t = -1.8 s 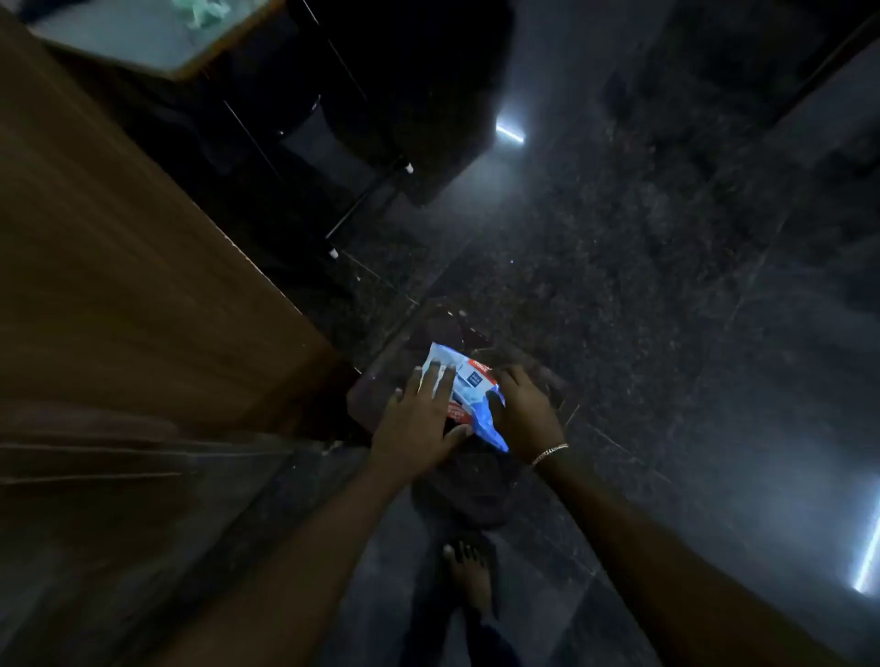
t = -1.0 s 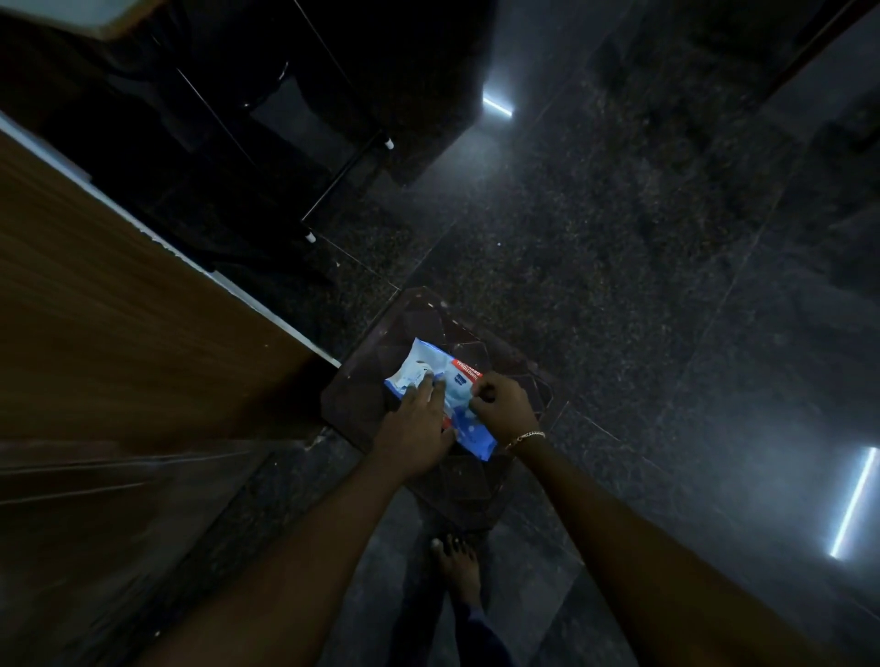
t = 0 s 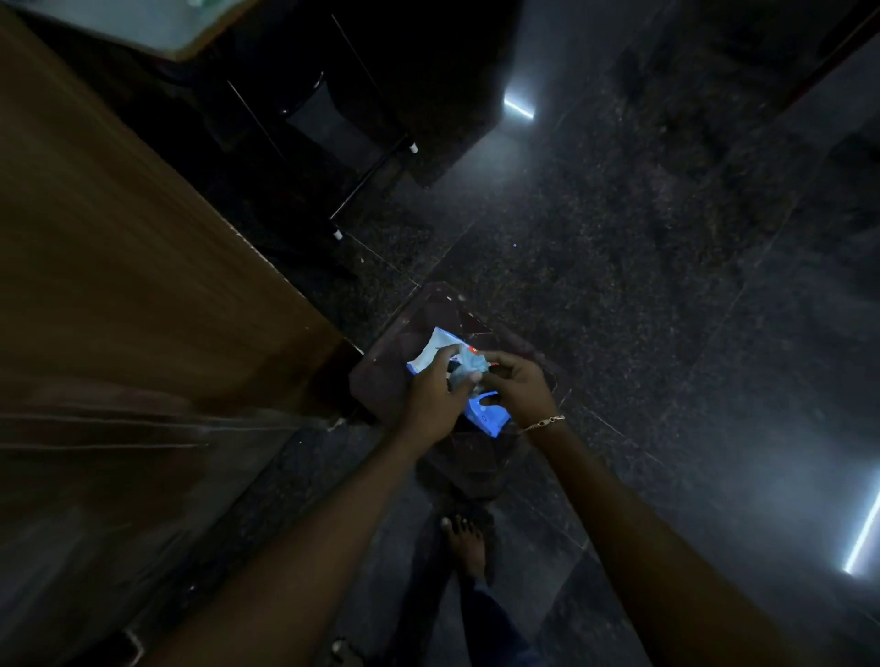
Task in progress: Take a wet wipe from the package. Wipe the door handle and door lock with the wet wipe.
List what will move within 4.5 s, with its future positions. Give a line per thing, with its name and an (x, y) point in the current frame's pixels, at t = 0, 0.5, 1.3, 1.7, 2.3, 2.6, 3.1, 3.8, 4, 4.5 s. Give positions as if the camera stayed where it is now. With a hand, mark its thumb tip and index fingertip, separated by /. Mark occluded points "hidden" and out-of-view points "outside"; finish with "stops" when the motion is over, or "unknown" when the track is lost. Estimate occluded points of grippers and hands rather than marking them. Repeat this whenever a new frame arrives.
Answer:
pale blue wet wipe: (467, 366) (366, 439) outside outside hidden hidden outside outside outside outside
left hand: (477, 374)/(464, 353) (354, 447)/(331, 407) outside outside unknown
right hand: (477, 376)/(472, 362) (399, 427)/(393, 425) outside outside unknown

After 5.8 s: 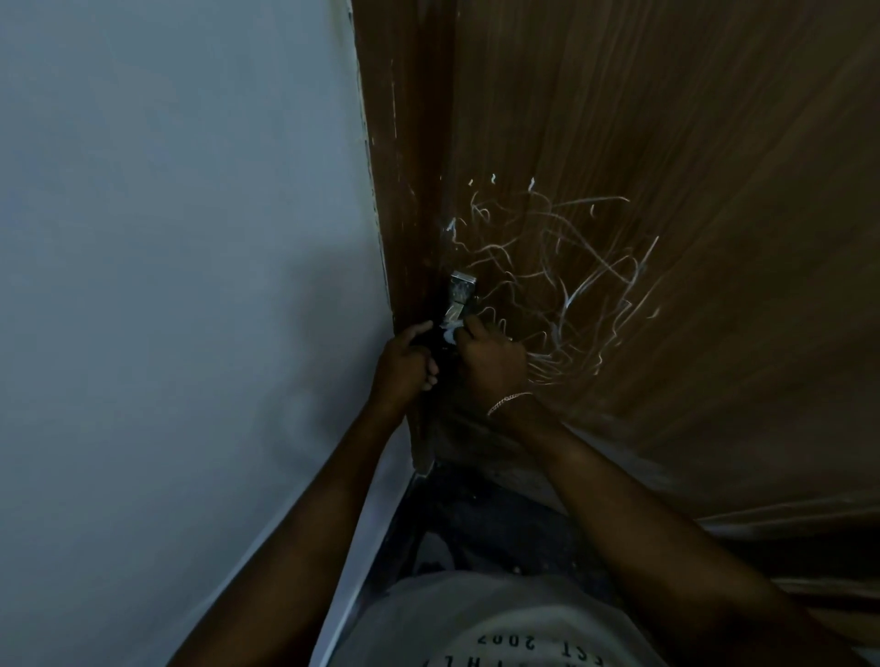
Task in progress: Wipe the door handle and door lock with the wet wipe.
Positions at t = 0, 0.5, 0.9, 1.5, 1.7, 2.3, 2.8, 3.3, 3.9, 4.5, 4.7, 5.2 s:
pale blue wet wipe: (452, 331) (501, 332) (483, 332) (488, 334) (446, 319) (453, 319) (444, 317) hidden hidden hidden hidden (465, 322)
left hand: (425, 358)/(431, 325) (414, 352)/(427, 331) (427, 335)/(437, 330) (430, 344)/(436, 323) (433, 346)/(439, 324) (431, 346)/(438, 323) (431, 345)/(438, 323) (428, 345)/(439, 326) (432, 348)/(445, 332) (435, 344)/(445, 341) (430, 347)/(442, 331) (429, 348)/(439, 325)
right hand: (460, 360)/(464, 343) (521, 342)/(514, 331) (497, 340)/(495, 341) (498, 339)/(495, 338) (459, 326)/(453, 321) (468, 339)/(458, 323) (453, 333)/(451, 324) (453, 339)/(454, 336) (455, 351)/(456, 346) (454, 363)/(458, 363) (461, 358)/(463, 358) (476, 318)/(471, 317)

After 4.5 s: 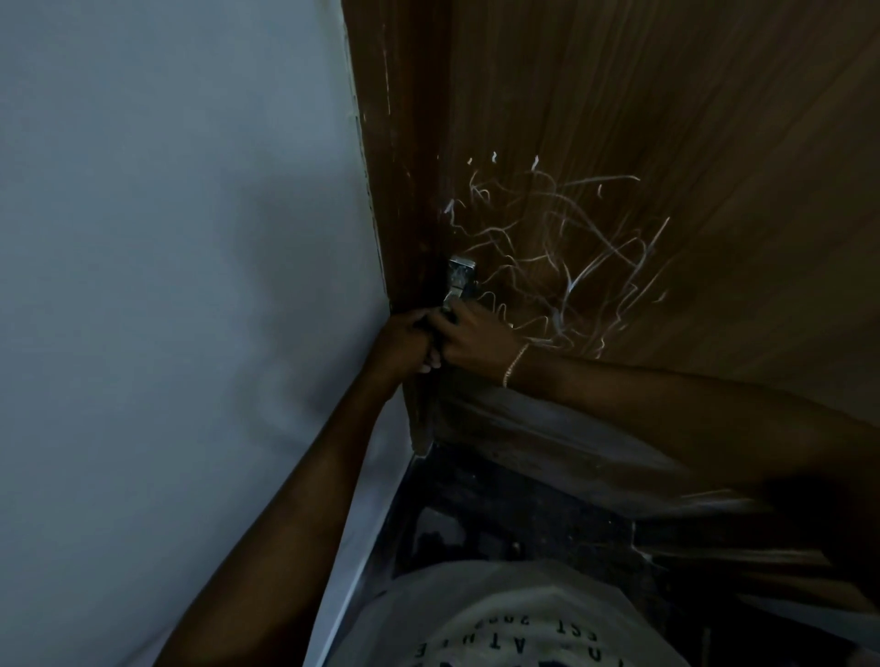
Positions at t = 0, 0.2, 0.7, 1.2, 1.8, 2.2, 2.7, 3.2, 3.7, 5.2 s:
pale blue wet wipe: hidden hidden (464, 310) (475, 322) (485, 316) (444, 289) (457, 297) (466, 271) (446, 267) (480, 266)
right hand: (452, 351)/(457, 351) (459, 346)/(462, 347) (474, 306)/(469, 304) (479, 323)/(485, 317) (498, 315)/(497, 319) (453, 313)/(446, 292) (467, 315)/(462, 293) (485, 296)/(482, 283) (456, 296)/(453, 276) (483, 290)/(476, 281)

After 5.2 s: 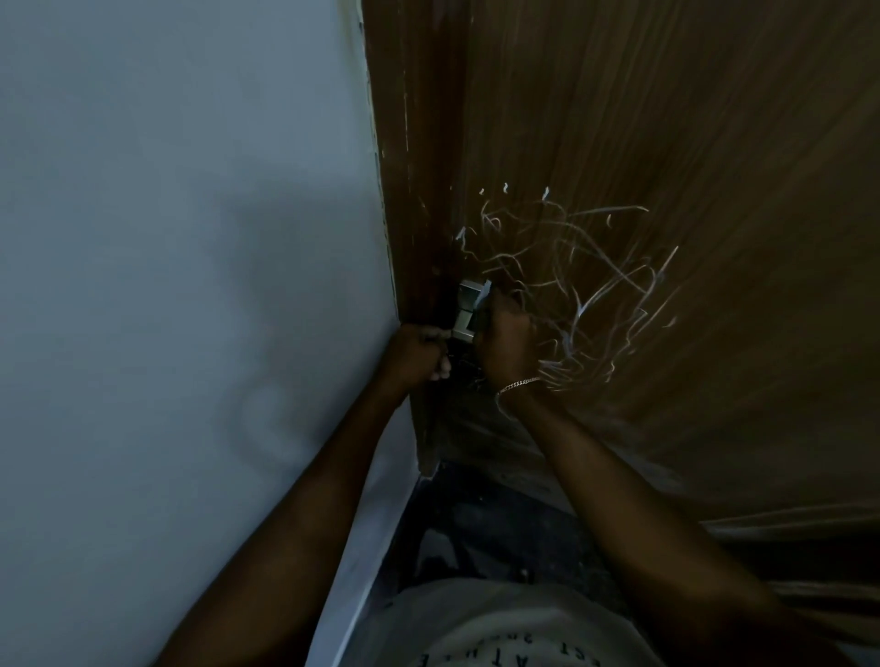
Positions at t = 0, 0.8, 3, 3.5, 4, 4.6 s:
pale blue wet wipe: (484, 290) (449, 289) (499, 412) (490, 403) (467, 411) (455, 406)
left hand: (439, 348)/(446, 339) (440, 345)/(450, 354) (460, 392)/(462, 391) (447, 402)/(455, 396) stops
right hand: (487, 314)/(480, 305) (458, 313)/(453, 295) (500, 421)/(509, 404) (495, 407)/(491, 393) (469, 414)/(470, 403) (459, 414)/(455, 401)

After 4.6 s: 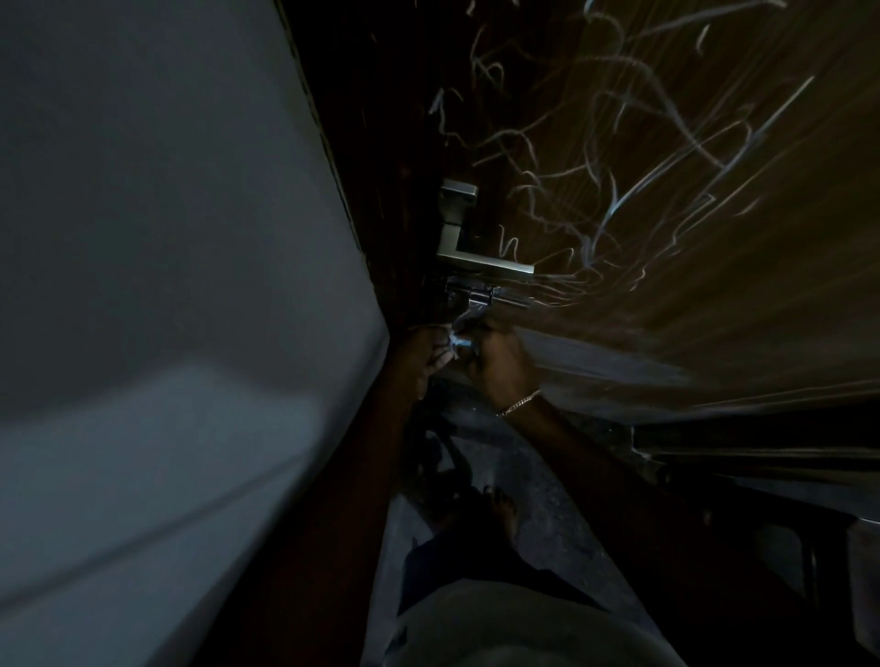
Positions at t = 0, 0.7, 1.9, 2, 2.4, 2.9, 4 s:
pale blue wet wipe: (459, 342) (446, 344) (457, 318) (459, 328) (461, 316) (465, 302) (467, 322)
left hand: (446, 336)/(451, 331) (429, 323)/(445, 330) (444, 347)/(443, 337) (444, 348)/(443, 337) (433, 350)/(438, 342) (450, 352)/(446, 343) (446, 353)/(449, 344)
right hand: (466, 351)/(458, 336) (455, 354)/(450, 344) (459, 330)/(463, 313) (463, 341)/(465, 328) (454, 348)/(457, 341) (481, 328)/(476, 304) (468, 347)/(470, 335)

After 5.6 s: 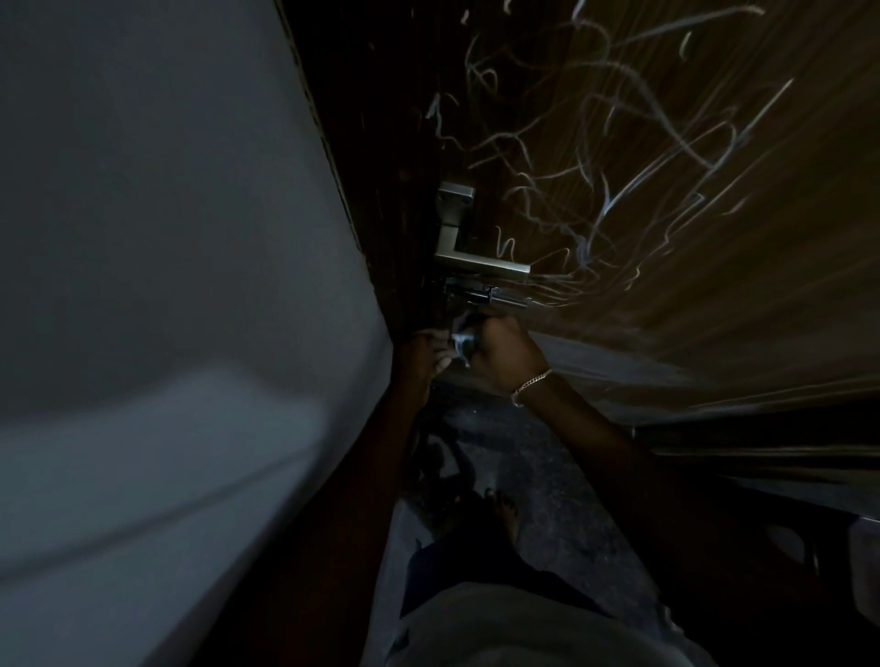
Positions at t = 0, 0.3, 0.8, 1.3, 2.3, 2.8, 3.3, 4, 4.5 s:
pale blue wet wipe: (463, 344) (448, 355) (492, 365) (500, 302) (488, 302) (510, 306) (477, 300) (450, 293) (430, 287)
left hand: (432, 337)/(445, 340) (435, 341)/(447, 342) (454, 342)/(450, 331) (449, 326)/(449, 316) (465, 314)/(467, 298) (464, 318)/(460, 294) (464, 320)/(472, 304) (431, 294)/(454, 296) (422, 302)/(448, 299)
right hand: (467, 346)/(468, 339) (457, 355)/(458, 348) (496, 360)/(489, 361) (503, 301)/(494, 304) (501, 321)/(495, 305) (515, 321)/(518, 307) (488, 314)/(491, 303) (455, 305)/(454, 312) (442, 298)/(449, 298)

